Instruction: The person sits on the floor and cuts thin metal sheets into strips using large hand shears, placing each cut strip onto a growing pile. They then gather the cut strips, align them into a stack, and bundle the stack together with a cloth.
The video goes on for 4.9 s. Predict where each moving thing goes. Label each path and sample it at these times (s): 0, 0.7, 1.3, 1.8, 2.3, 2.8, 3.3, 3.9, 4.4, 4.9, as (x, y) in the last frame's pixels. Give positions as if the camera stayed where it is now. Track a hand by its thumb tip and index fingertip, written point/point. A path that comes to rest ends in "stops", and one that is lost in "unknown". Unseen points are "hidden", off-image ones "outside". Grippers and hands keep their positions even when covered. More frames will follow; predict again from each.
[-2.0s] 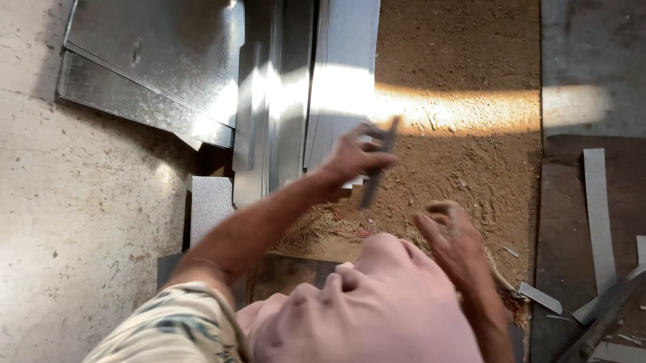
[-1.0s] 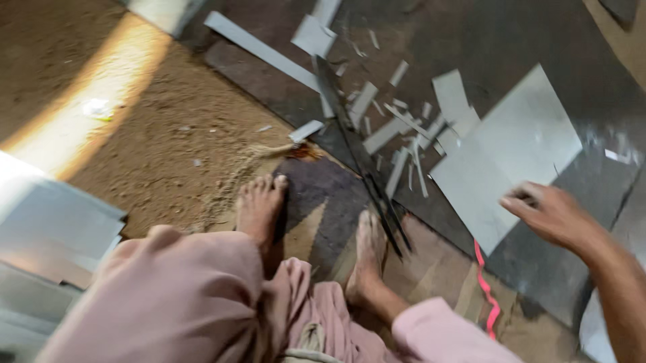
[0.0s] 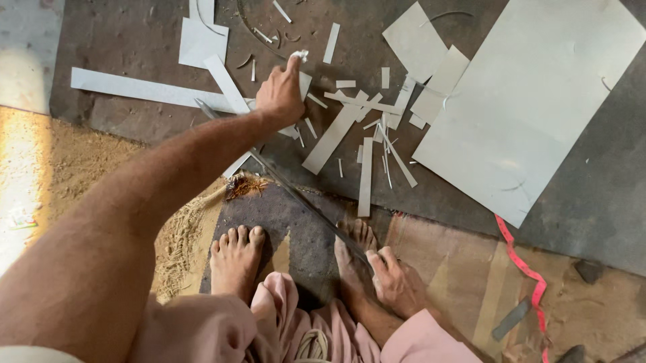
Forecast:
large hand shears: (288, 187) (249, 198) stops
short wide metal strip: (304, 87) (289, 83) (258, 122) (252, 142) (256, 145) (300, 178) (305, 193) (308, 208) (307, 237) (309, 224)
narrow metal template strip: (365, 176) (365, 176) (377, 174) (367, 174) (354, 174) (339, 175) (324, 183) (334, 189) (325, 194) (336, 192)
left hand: (295, 101)/(294, 60) (289, 88)/(285, 83) (239, 119)/(224, 77) (224, 149)/(223, 138) (250, 167)/(256, 160) (290, 199)/(291, 165) (297, 213)/(289, 154) (288, 215)/(298, 197) (297, 237)/(309, 214) (298, 226)/(313, 189)
right hand: (373, 270)/(368, 250) (374, 192)/(377, 188) (369, 147)/(363, 143) (382, 168)/(380, 162) (371, 163)/(372, 161) (350, 183)/(351, 170) (337, 191)/(335, 172) (336, 200)/(335, 182) (327, 201)/(323, 189) (340, 195)/(332, 177)

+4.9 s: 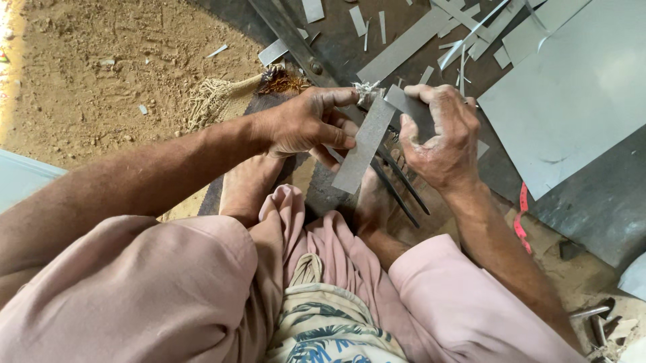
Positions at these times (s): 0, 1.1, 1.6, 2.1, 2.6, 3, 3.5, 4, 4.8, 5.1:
short wide metal strip: (363, 144) (371, 145) (372, 145) (372, 144) (371, 143) (370, 142) (367, 131) (355, 122) (353, 113) (351, 110)
narrow metal template strip: (419, 113) (420, 107) (420, 108) (420, 108) (419, 106) (418, 106) (399, 125) (437, 141) (440, 135) (440, 134)
left hand: (353, 143)/(375, 103) (358, 145)/(381, 105) (358, 146)/(381, 104) (358, 144)/(382, 103) (359, 144)/(382, 103) (357, 143)/(380, 102) (355, 113)/(370, 98) (349, 83)/(357, 87) (346, 77)/(352, 79) (345, 70)/(351, 71)
right hand: (409, 119)/(412, 94) (409, 116)/(411, 90) (409, 116)/(410, 90) (409, 116)/(409, 90) (409, 112)/(408, 88) (407, 109)/(407, 90) (386, 132)/(382, 112) (374, 149)/(364, 134) (376, 139)/(366, 131) (374, 140)/(364, 133)

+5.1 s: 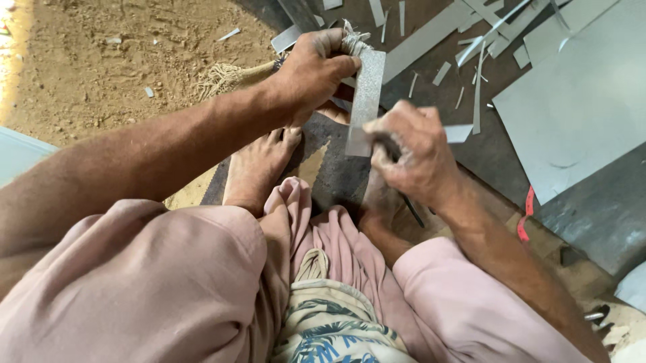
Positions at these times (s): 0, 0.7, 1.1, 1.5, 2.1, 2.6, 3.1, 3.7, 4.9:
large hand shears: (308, 24) (308, 24) (308, 24) (341, 75) (343, 81) (342, 82) (346, 75) stops
short wide metal strip: (365, 104) (364, 106) (335, 27) outside outside outside outside outside outside
narrow metal template strip: (454, 133) (456, 122) (458, 98) (459, 80) stops
left hand: (361, 62)/(368, 63) (357, 62)/(358, 60) outside outside outside outside outside outside outside
right hand: (387, 136)/(378, 129) (380, 133)/(370, 123) (426, 151)/(435, 139) (400, 223)/(408, 221) (424, 241)/(423, 241) (414, 238)/(415, 239) (400, 219)/(402, 202) (402, 208)/(405, 205) (400, 207)/(401, 203)

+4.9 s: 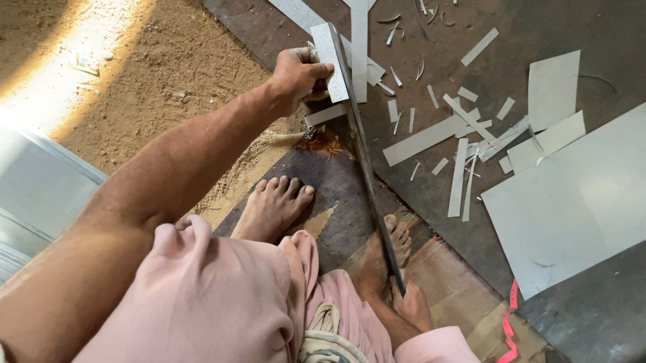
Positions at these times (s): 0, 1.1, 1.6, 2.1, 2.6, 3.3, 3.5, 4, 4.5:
large hand shears: (363, 156) (348, 116) stops
short wide metal strip: (329, 63) (277, 61) (252, 84) (556, 117) hidden hidden hidden outside outside
narrow metal template strip: (457, 177) (383, 73) (402, 69) (610, 61) outside outside outside outside outside
left hand: (331, 66)/(328, 68) (274, 69)/(282, 47) (278, 61)/(282, 72) (541, 190)/(566, 165) outside unknown
right hand: (395, 280)/(396, 277) (386, 90)/(384, 68) (399, 73)/(398, 62) outside/(642, 69) unknown

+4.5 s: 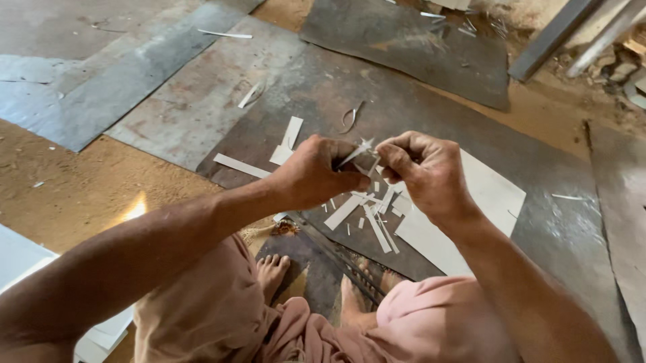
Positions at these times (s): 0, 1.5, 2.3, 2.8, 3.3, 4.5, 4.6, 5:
large hand shears: (338, 257) (338, 257) (338, 257) (338, 257) (338, 257) (331, 277) (329, 273) (321, 245)
short wide metal strip: (361, 164) (369, 159) (340, 167) (300, 190) (275, 210) (274, 224) (273, 224) (258, 218)
narrow metal template strip: (376, 163) (386, 158) (378, 214) (375, 231) stops
left hand: (364, 183)/(359, 178) (374, 178)/(375, 173) (350, 176)/(351, 173) (295, 183)/(301, 178) (274, 201)/(279, 200) (276, 216)/(279, 212) (274, 214)/(275, 210) (259, 206)/(268, 206)
right hand: (384, 149)/(379, 156) (395, 138)/(392, 143) (391, 151)/(391, 156) (382, 189)/(379, 186) (380, 312)/(385, 311) outside outside (375, 277)/(371, 265)

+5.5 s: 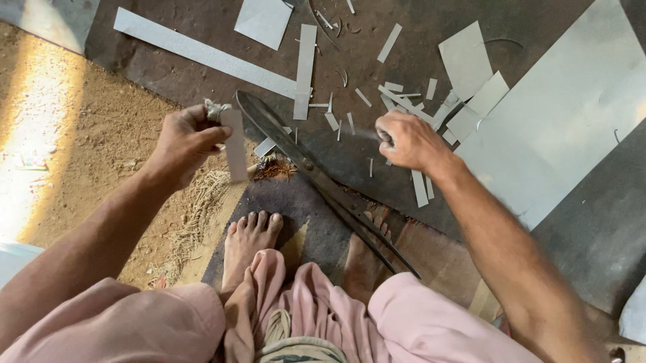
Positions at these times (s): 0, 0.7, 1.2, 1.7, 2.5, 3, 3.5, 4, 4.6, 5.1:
short wide metal strip: (234, 145) (336, 151) (333, 154) (233, 89) (249, 122) (256, 123) (306, 167) (351, 173) (318, 153) (243, 72)
long wide metal strip: (371, 135) (358, 182) (360, 185) (266, 76) (267, 109) (274, 110) (307, 170) (352, 174) (318, 154) (241, 73)
left hand: (229, 129)/(232, 120) (321, 142)/(316, 121) (309, 144)/(306, 126) (217, 94)/(230, 89) (234, 130)/(236, 130) (242, 131)/(243, 133) (294, 161)/(299, 158) (329, 187)/(332, 144) (302, 164)/(300, 121) (240, 89)/(208, 54)
right hand: (384, 139)/(386, 132) (349, 181)/(357, 162) (348, 187)/(358, 167) (386, 238)/(393, 235) (407, 292)/(403, 290) (398, 287)/(394, 281) (388, 237)/(390, 222) (346, 198)/(347, 200) (353, 210)/(361, 201) (395, 287)/(395, 278)

